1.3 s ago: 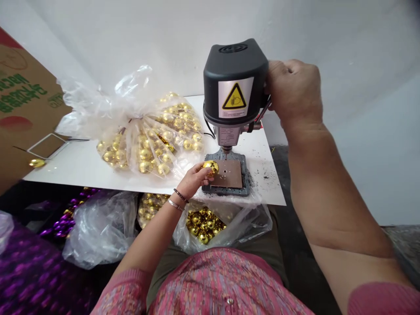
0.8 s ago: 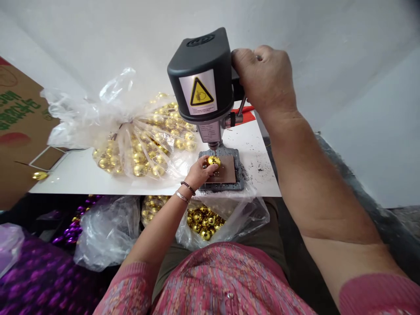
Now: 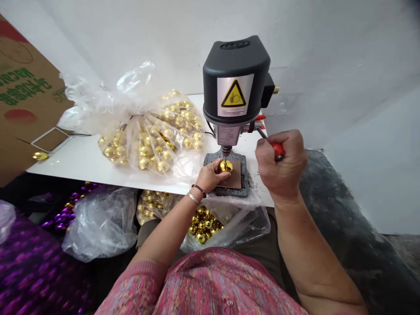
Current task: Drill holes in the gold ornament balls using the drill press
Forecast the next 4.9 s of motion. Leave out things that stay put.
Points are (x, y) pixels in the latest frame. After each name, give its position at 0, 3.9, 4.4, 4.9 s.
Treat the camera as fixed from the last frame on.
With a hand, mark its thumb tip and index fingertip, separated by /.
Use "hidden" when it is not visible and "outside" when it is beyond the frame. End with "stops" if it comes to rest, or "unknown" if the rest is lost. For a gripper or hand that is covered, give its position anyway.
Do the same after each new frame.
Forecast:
drill press lever with red grip: (273, 147) (268, 106) hidden hidden
gold ornament ball: hidden (213, 167) (219, 166) (225, 167)
left hand: (229, 175)/(224, 160) (217, 169)/(216, 164) (226, 169)/(221, 160) (230, 175)/(225, 159)
right hand: (262, 139)/(267, 147) (273, 60)/(269, 83) unknown

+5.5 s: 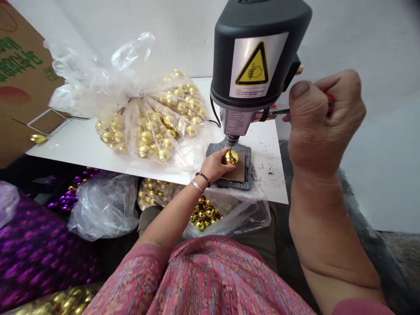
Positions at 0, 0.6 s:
drill press lever with red grip: (308, 107) (300, 111)

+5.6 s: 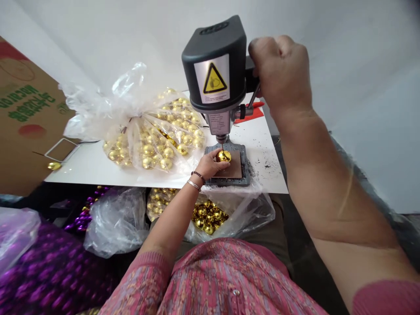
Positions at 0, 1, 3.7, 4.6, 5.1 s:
drill press lever with red grip: (257, 89) (265, 109) hidden (259, 95) (258, 88)
gold ornament ball: hidden hidden (183, 149) (198, 173) (209, 165)
left hand: (229, 164)/(223, 149) (230, 167)/(224, 150) (182, 150)/(183, 147) (192, 170)/(197, 163) (212, 165)/(210, 162)
right hand: (259, 42)/(261, 65) (256, 100)/(265, 108) unknown

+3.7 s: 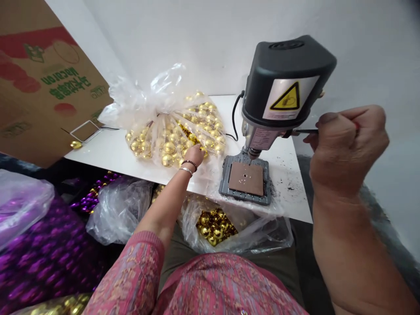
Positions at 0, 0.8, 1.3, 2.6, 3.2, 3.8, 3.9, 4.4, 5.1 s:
drill press lever with red grip: hidden (320, 116) (314, 107) (315, 108) (313, 160) (305, 162) (297, 164) (323, 119) (321, 119)
gold ornament ball: (203, 151) (220, 180) (233, 175) (246, 171) (247, 171) (247, 170) (247, 171) (240, 190) hidden
left hand: (203, 152)/(203, 150) (217, 177)/(219, 169) (238, 176)/(233, 171) (250, 178)/(244, 162) (251, 179)/(243, 163) (251, 179)/(245, 163) (251, 179)/(245, 163) (241, 204)/(240, 184) (218, 152)/(220, 146)

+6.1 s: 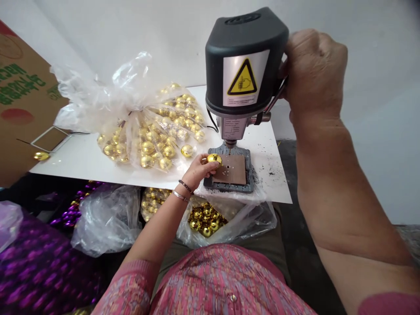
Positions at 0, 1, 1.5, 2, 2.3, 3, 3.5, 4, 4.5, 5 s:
drill press lever with red grip: (280, 89) (280, 92) (279, 147) (269, 152) (278, 118) (283, 110) (282, 111) (281, 101) (279, 93) (279, 91)
gold ornament ball: (214, 160) (229, 163) (229, 162) (230, 163) (228, 163) hidden hidden hidden hidden hidden
gold ornament ball: (187, 151) (187, 151) (187, 151) (187, 151) (187, 151) (187, 151) (188, 161) (212, 165) (222, 162) (228, 162)
left hand: (221, 162)/(214, 158) (233, 170)/(228, 155) (233, 171)/(228, 154) (234, 171)/(230, 157) (234, 170)/(230, 157) (182, 157)/(186, 154) (192, 163)/(189, 157) (218, 167)/(210, 162) (229, 170)/(220, 157) (233, 171)/(229, 156)
right hand: (292, 36)/(282, 63) (296, 31)/(287, 67) (272, 146)/(266, 145) (262, 156)/(260, 153) (285, 110)/(279, 121) (292, 84)/(285, 103) (292, 83)/(284, 105) unknown

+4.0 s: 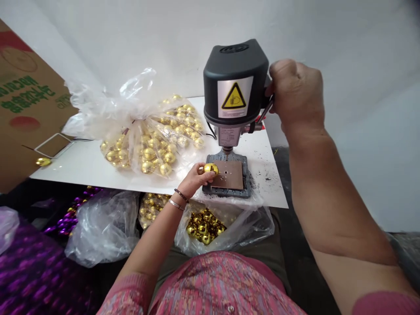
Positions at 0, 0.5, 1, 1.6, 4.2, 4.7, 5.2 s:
drill press lever with red grip: (270, 113) (269, 106) (268, 105) (274, 148) (273, 117) (272, 119) (271, 105)
gold ornament ball: (211, 170) (221, 168) (227, 167) (227, 168) hidden hidden hidden
gold ornament ball: hidden hidden hidden hidden (188, 156) (199, 177) (217, 167)
left hand: (216, 172)/(209, 167) (226, 175)/(218, 163) (231, 176)/(227, 162) (231, 177)/(228, 163) (190, 162)/(187, 151) (197, 179)/(199, 169) (223, 171)/(219, 166)

